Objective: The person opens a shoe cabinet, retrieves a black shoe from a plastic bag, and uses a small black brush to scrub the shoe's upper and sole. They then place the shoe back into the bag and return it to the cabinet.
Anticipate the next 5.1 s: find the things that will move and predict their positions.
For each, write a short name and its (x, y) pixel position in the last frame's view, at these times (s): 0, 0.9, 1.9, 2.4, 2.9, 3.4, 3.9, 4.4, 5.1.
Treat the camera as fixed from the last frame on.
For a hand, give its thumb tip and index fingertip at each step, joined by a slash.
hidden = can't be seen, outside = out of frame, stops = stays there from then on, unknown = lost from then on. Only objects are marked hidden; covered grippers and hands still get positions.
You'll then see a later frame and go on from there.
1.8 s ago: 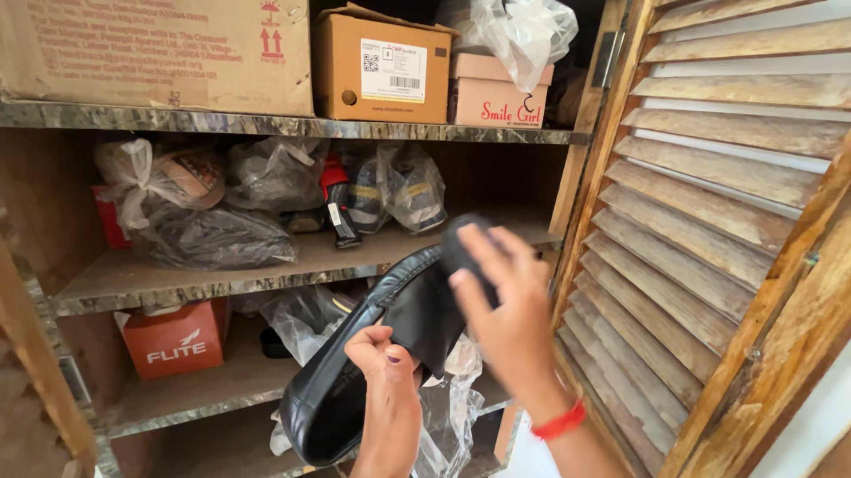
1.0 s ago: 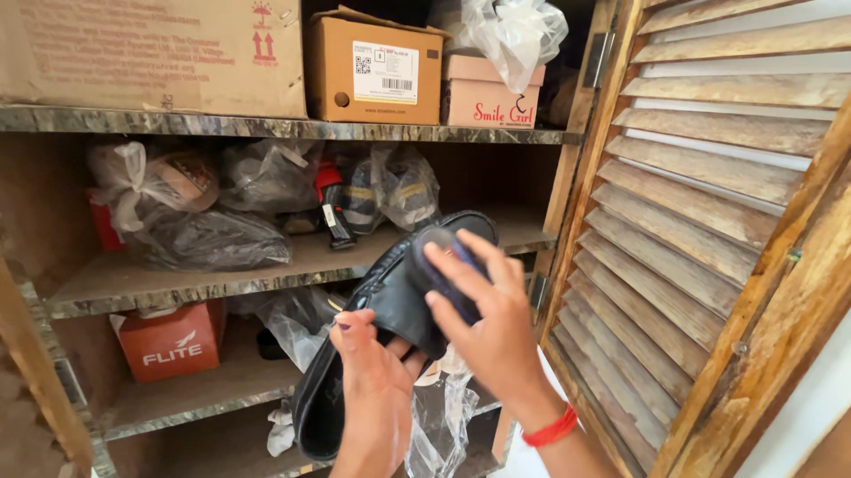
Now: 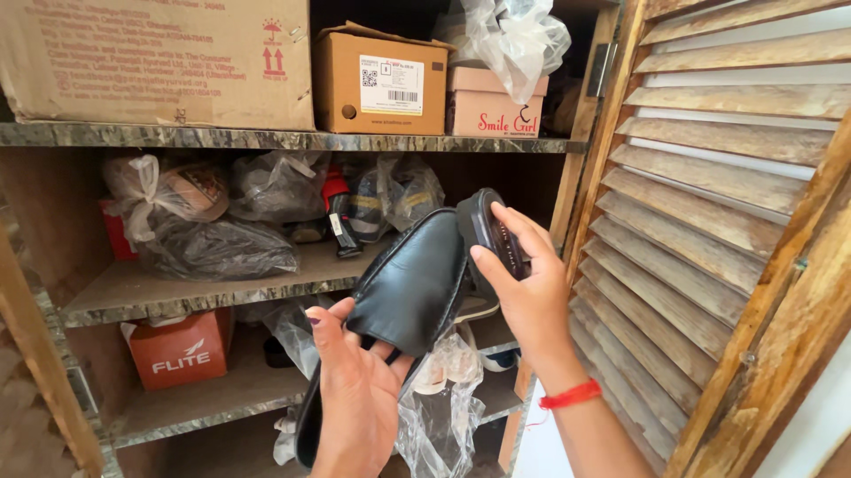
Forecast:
black leather loafer: (392, 312) (409, 315) (378, 296) (378, 285) (374, 293) (363, 290) (371, 257) (374, 268) (396, 293)
small black shoe brush: (489, 239) (463, 273) (425, 329) (419, 307) (432, 309) (465, 380) (471, 334) (449, 311) (456, 352)
left hand: (307, 318)/(357, 297) (350, 295)/(396, 297) (326, 270)/(365, 253) (323, 251)/(362, 232) (317, 253)/(344, 233) (346, 253)/(309, 235) (400, 265)/(346, 255) (423, 313)/(427, 299) (393, 311)/(400, 297)
right hand: (476, 252)/(495, 207) (448, 288)/(470, 232) (411, 370)/(409, 294) (407, 346)/(413, 275) (418, 335)/(425, 271) (460, 410)/(474, 339) (471, 337)/(497, 289) (436, 344)/(462, 267) (433, 380)/(487, 317)

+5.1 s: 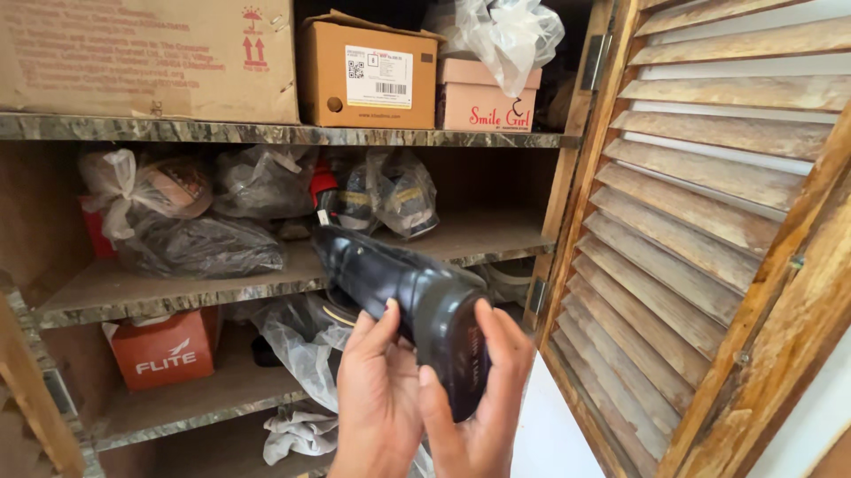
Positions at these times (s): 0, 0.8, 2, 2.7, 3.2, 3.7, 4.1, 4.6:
black leather loafer: (392, 285) (406, 300) (413, 346) (413, 354) (419, 329) (392, 321) (383, 336) (385, 328)
small black shoe brush: (455, 348) (487, 330) (502, 256) (484, 264) (508, 271) (448, 322) (433, 318) (439, 304)
left hand: (389, 305)/(397, 290) (381, 354)/(406, 336) (396, 352)/(395, 384) (389, 340)/(408, 357) (425, 360)/(417, 381) (439, 377)/(435, 344) (432, 399)/(432, 375) (427, 387)/(423, 359)
right hand: (431, 377)/(487, 311) (486, 355)/(513, 302) (500, 265)/(511, 220) (465, 290)/(490, 223) (489, 302)/(512, 234) (445, 361)/(437, 291) (430, 357)/(432, 286) (434, 344)/(445, 269)

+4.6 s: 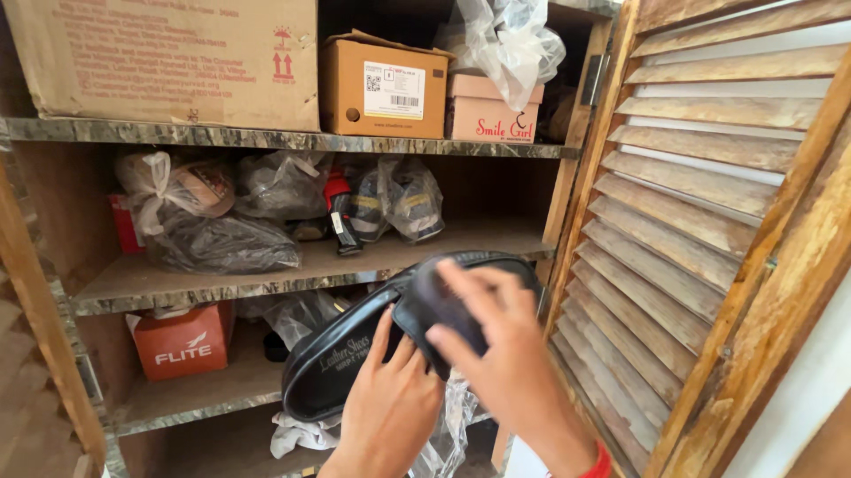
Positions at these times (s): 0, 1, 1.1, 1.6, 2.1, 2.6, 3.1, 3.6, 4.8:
black leather loafer: (392, 329) (394, 337) (394, 336) (384, 342) (361, 352) (356, 339) (376, 347) (360, 347) (387, 378)
small black shoe brush: (445, 305) (475, 285) (481, 280) (486, 293) (461, 291) (439, 285) (414, 241) (392, 247) (393, 257)
left hand: (432, 386)/(428, 359) (418, 390)/(426, 338) (417, 390)/(424, 340) (412, 384)/(414, 344) (390, 395)/(381, 347) (367, 358)/(352, 388) (376, 321)/(382, 330) (356, 337)/(358, 345) (386, 339)/(387, 341)
right hand: (440, 343)/(451, 273) (467, 313)/(477, 261) (471, 306)/(484, 255) (466, 312)/(484, 259) (450, 310)/(464, 264) (444, 286)/(440, 267) (417, 258)/(421, 234) (401, 269)/(400, 241) (394, 307)/(392, 296)

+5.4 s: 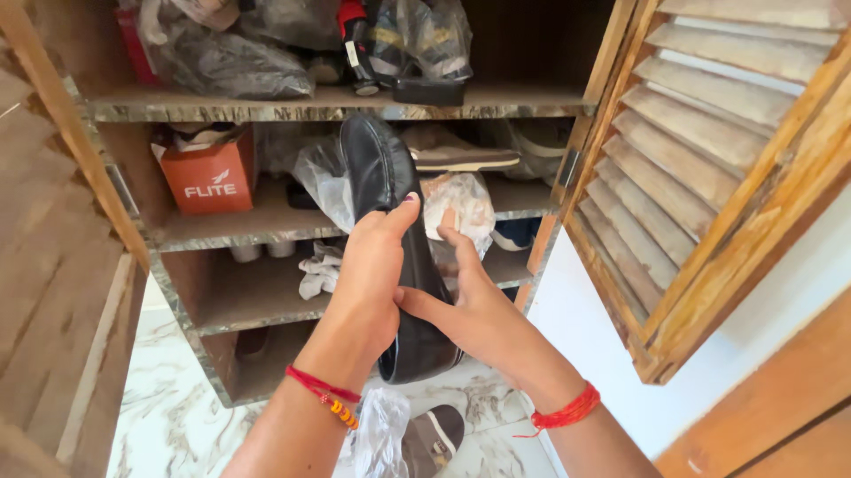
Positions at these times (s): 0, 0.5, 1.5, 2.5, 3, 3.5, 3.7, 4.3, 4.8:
black leather loafer: (406, 252) (402, 367) (397, 436) (414, 418) (417, 413) (412, 414) (413, 414) (401, 426) (406, 425)
clear plastic bag: (382, 425) (382, 425) (382, 425) (387, 441) (380, 431) (371, 418) (368, 423) (382, 477) outside
left hand: (408, 198)/(399, 232) (409, 302)/(410, 317) (357, 436)/(359, 431) (385, 454)/(396, 433) (398, 461)/(403, 447) (390, 431)/(377, 431) (381, 428)/(375, 421) outside outside
right hand: (397, 295)/(443, 228) (396, 466)/(421, 348) (418, 429)/(412, 433) (435, 404)/(430, 424) (437, 402)/(431, 423) (435, 401)/(431, 420) (436, 401)/(432, 419) (424, 410)/(418, 429) (429, 414)/(421, 429)

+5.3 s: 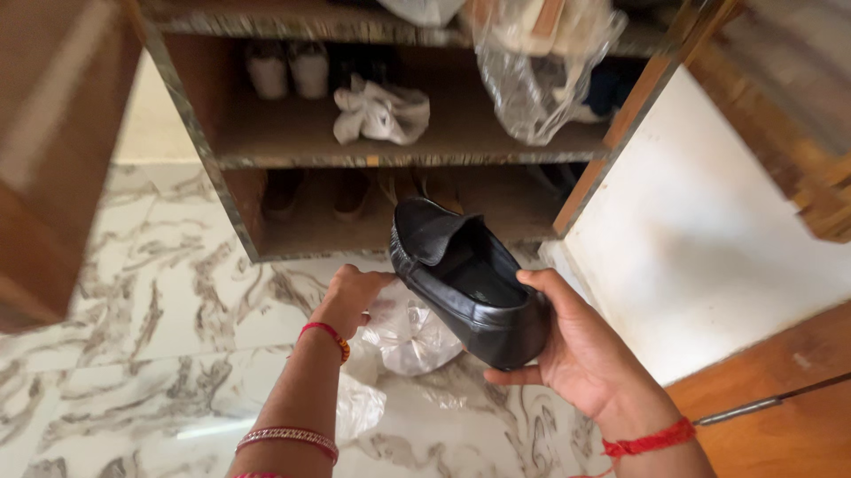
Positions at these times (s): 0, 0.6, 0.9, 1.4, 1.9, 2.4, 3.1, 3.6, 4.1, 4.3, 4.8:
black leather loafer: (468, 281) (734, 223) outside outside outside outside outside outside (697, 25) outside outside
clear plastic bag: (412, 332) (415, 276) outside hidden hidden hidden hidden hidden hidden hidden hidden
left hand: (395, 275)/(380, 282) (419, 138)/(394, 129) outside outside outside outside outside outside outside outside outside
right hand: (526, 265)/(498, 287) outside/(769, 254) outside unknown

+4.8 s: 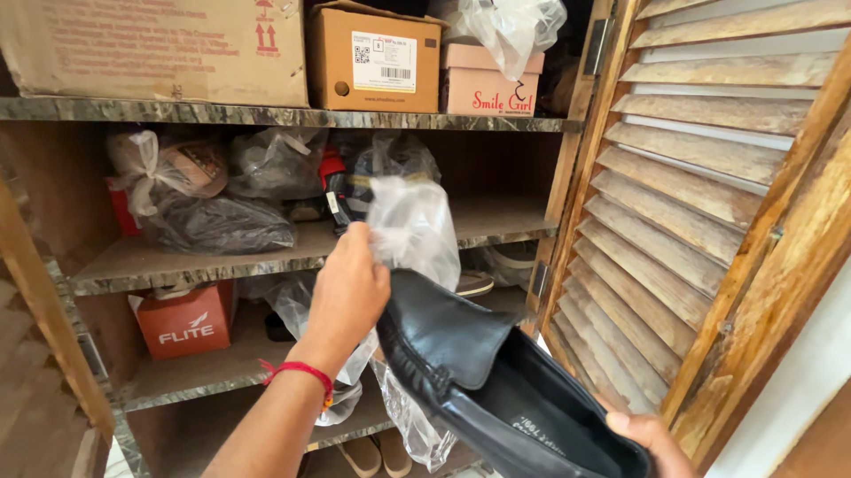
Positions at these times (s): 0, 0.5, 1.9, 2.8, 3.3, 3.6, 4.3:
black leather loafer: (499, 378) (483, 367) (463, 299) (436, 315) (439, 318) (452, 311) (464, 286)
clear plastic bag: (412, 236) (428, 233) (469, 232) (454, 257) (450, 254) (462, 250) (466, 222)
left hand: (379, 260)/(369, 239) (410, 264)/(420, 243) (455, 316)/(459, 285) (398, 313)/(397, 286) (407, 325)/(400, 297) (427, 313)/(410, 294) (438, 282)/(424, 278)
right hand: (627, 422)/(587, 406) (570, 417)/(541, 394) (519, 321)/(498, 302) (503, 285)/(522, 265) (498, 296)/(537, 264) (511, 288)/(516, 279) (451, 309)/(510, 277)

